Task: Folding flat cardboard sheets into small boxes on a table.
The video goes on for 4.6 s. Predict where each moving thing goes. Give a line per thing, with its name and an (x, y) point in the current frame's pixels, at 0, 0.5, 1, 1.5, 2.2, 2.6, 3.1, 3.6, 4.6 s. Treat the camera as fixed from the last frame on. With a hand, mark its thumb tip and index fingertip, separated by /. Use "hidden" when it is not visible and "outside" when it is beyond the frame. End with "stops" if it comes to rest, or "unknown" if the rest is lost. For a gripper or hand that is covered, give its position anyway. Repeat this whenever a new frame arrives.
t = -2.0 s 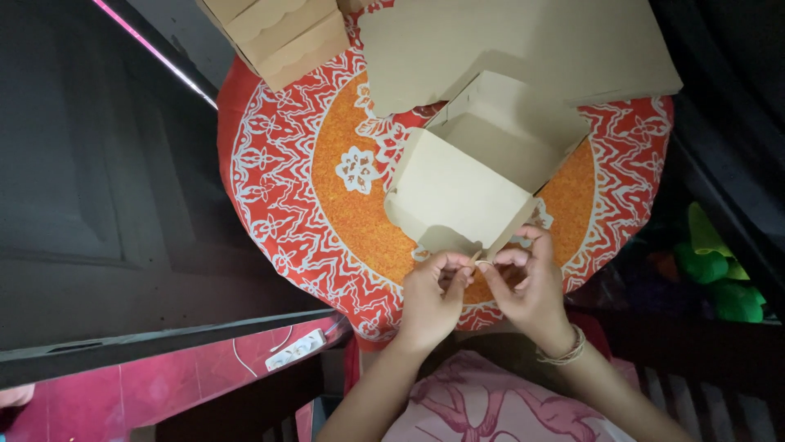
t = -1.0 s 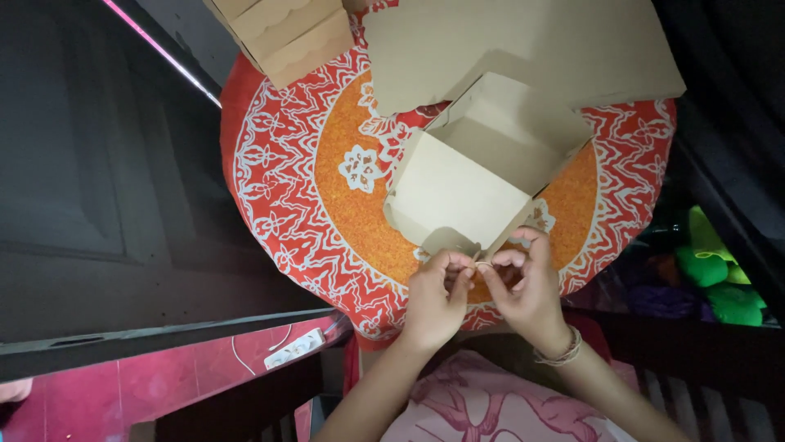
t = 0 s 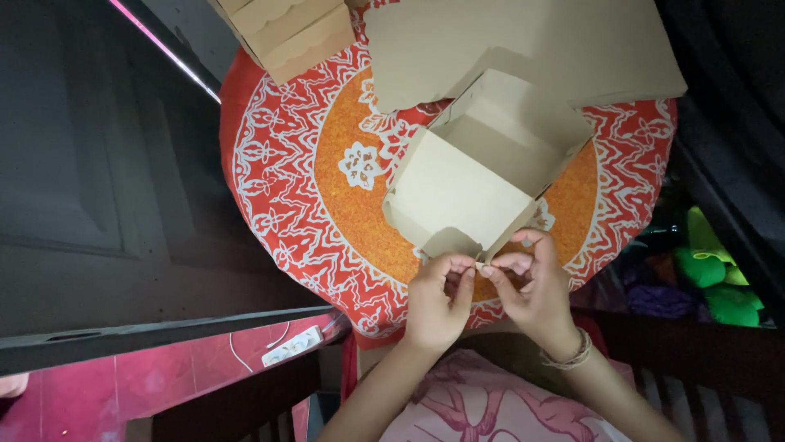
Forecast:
brown cardboard box with scalloped lid: (482, 166) (481, 167) (480, 166) (480, 165) (463, 169) (458, 183) (477, 199) (477, 186) (489, 213)
left hand: (469, 268)/(472, 263) (474, 270)/(478, 261) (471, 271)/(477, 262) (479, 278)/(475, 262) (420, 266)/(425, 269) (377, 251)/(380, 245) (392, 218)/(369, 196) (396, 192)/(357, 129) (402, 197)/(414, 175)
right hand: (487, 266)/(514, 234) (485, 268)/(514, 239) (486, 270)/(504, 249) (487, 271)/(502, 251) (510, 236)/(522, 199) (500, 256)/(493, 256) (474, 294)/(464, 291) (511, 260)/(518, 251) (552, 178)/(546, 175)

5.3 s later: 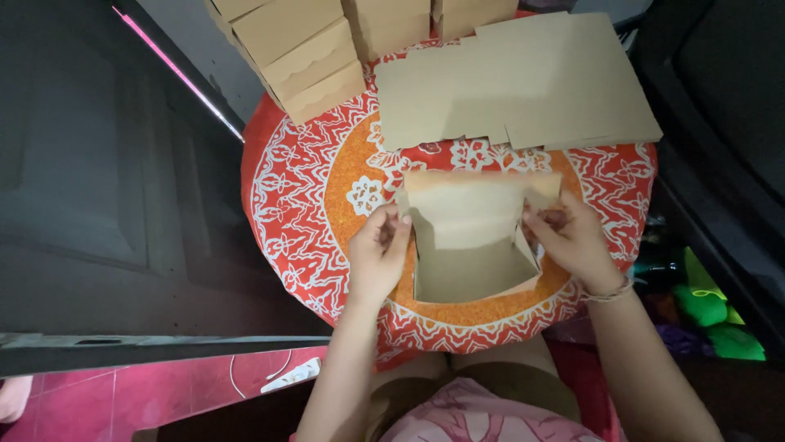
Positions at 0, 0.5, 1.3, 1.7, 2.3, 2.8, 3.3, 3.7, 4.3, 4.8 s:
brown cardboard box with scalloped lid: (473, 236) (482, 248) (481, 252) (476, 254) (479, 246) (481, 239) (474, 233) (468, 233) stops
left hand: (404, 220)/(407, 216) (399, 231)/(410, 211) (423, 270)/(414, 221) (424, 292)/(430, 260) (455, 313)/(438, 258) (457, 307)/(438, 260) (468, 299)/(450, 244) (446, 294)/(420, 239) (433, 272)/(400, 242) (427, 278)/(403, 267)
right hand: (525, 217)/(531, 200) (534, 222)/(531, 207) (553, 250)/(537, 207) (536, 295)/(537, 235) (542, 267)/(543, 225) (546, 266)/(547, 218) (532, 274)/(531, 227) (513, 281)/(527, 226) (499, 277)/(508, 234) (493, 281)/(507, 235)

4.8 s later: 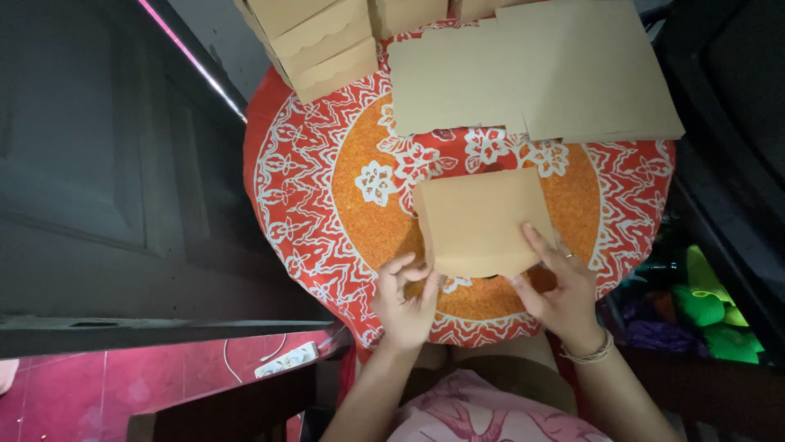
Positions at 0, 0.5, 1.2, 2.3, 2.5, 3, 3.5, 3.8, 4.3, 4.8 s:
left hand: (438, 269)/(414, 257) (428, 265)/(428, 250) (438, 263)/(440, 243) (470, 268)/(438, 245) (466, 265)/(438, 242) (473, 258)/(457, 215) (464, 249)/(458, 216) (460, 251)/(457, 218) (440, 230)/(431, 194) (430, 248)/(408, 196)
right hand: (507, 275)/(526, 229) (513, 268)/(525, 231) (508, 265)/(523, 232) (508, 264)/(531, 232) (524, 259)/(529, 232) (521, 256)/(529, 227) (534, 248)/(535, 232) (534, 250)/(536, 232) (543, 257)/(544, 223) (544, 248)/(546, 210)

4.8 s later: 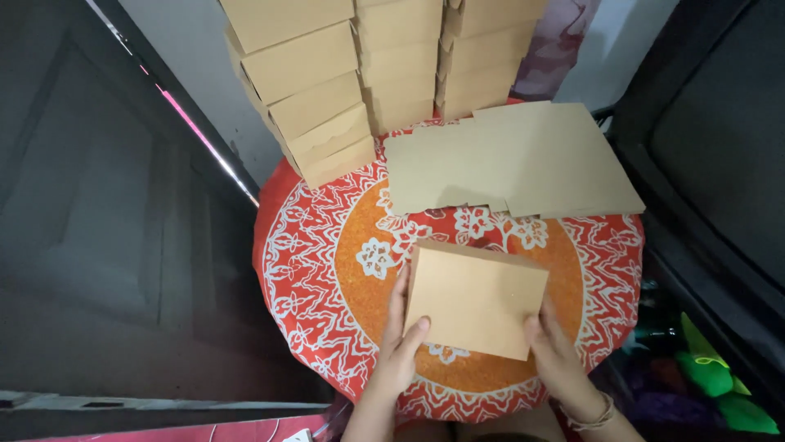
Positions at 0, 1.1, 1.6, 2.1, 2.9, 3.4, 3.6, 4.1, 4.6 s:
brown cardboard box with scalloped lid: (475, 301) outside outside outside hidden hidden hidden hidden hidden
flat die-cut cardboard sheet: (512, 162) (512, 162) (512, 162) (512, 162) (509, 159) (499, 200) (476, 223) (429, 263) (429, 260)
left hand: (425, 318)/(404, 270) (453, 270)/(451, 235) (456, 267)/(450, 233) (453, 266)/(449, 235) (413, 245)/(407, 231) (409, 258)/(394, 243) (400, 323)/(423, 306) (463, 375)/(441, 383) (444, 366)/(455, 351)
right hand: (531, 316)/(531, 280) outside unknown

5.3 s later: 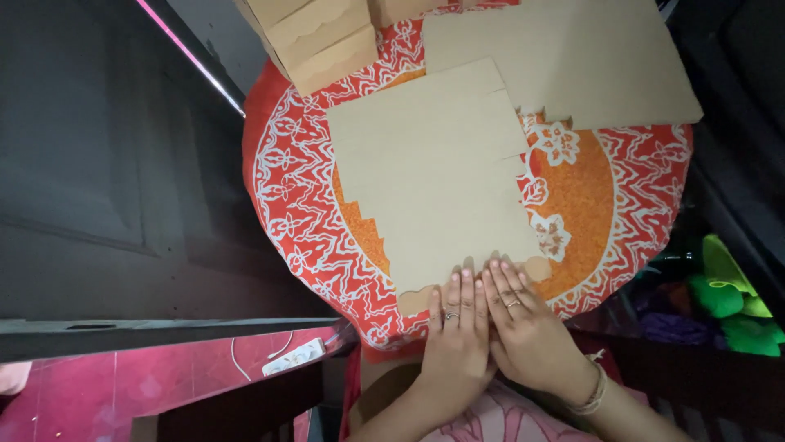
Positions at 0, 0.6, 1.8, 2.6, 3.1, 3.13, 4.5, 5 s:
flat die-cut cardboard sheet: (438, 182) (435, 180) (432, 187) (441, 203) (456, 231) (456, 231) (456, 218) (456, 223)
left hand: (493, 339)/(481, 282) (479, 360)/(423, 287) (485, 375)/(451, 287) (412, 321)/(424, 324) (413, 351)/(449, 357) (420, 356)/(454, 355) (455, 323)/(469, 296) (470, 318)/(478, 306)
right hand: (492, 330)/(482, 278) (484, 351)/(520, 270) (458, 354)/(478, 280) (541, 302)/(536, 305) (560, 331)/(566, 344) (559, 331)/(566, 347) (522, 336)/(518, 342) (497, 327)/(494, 316)

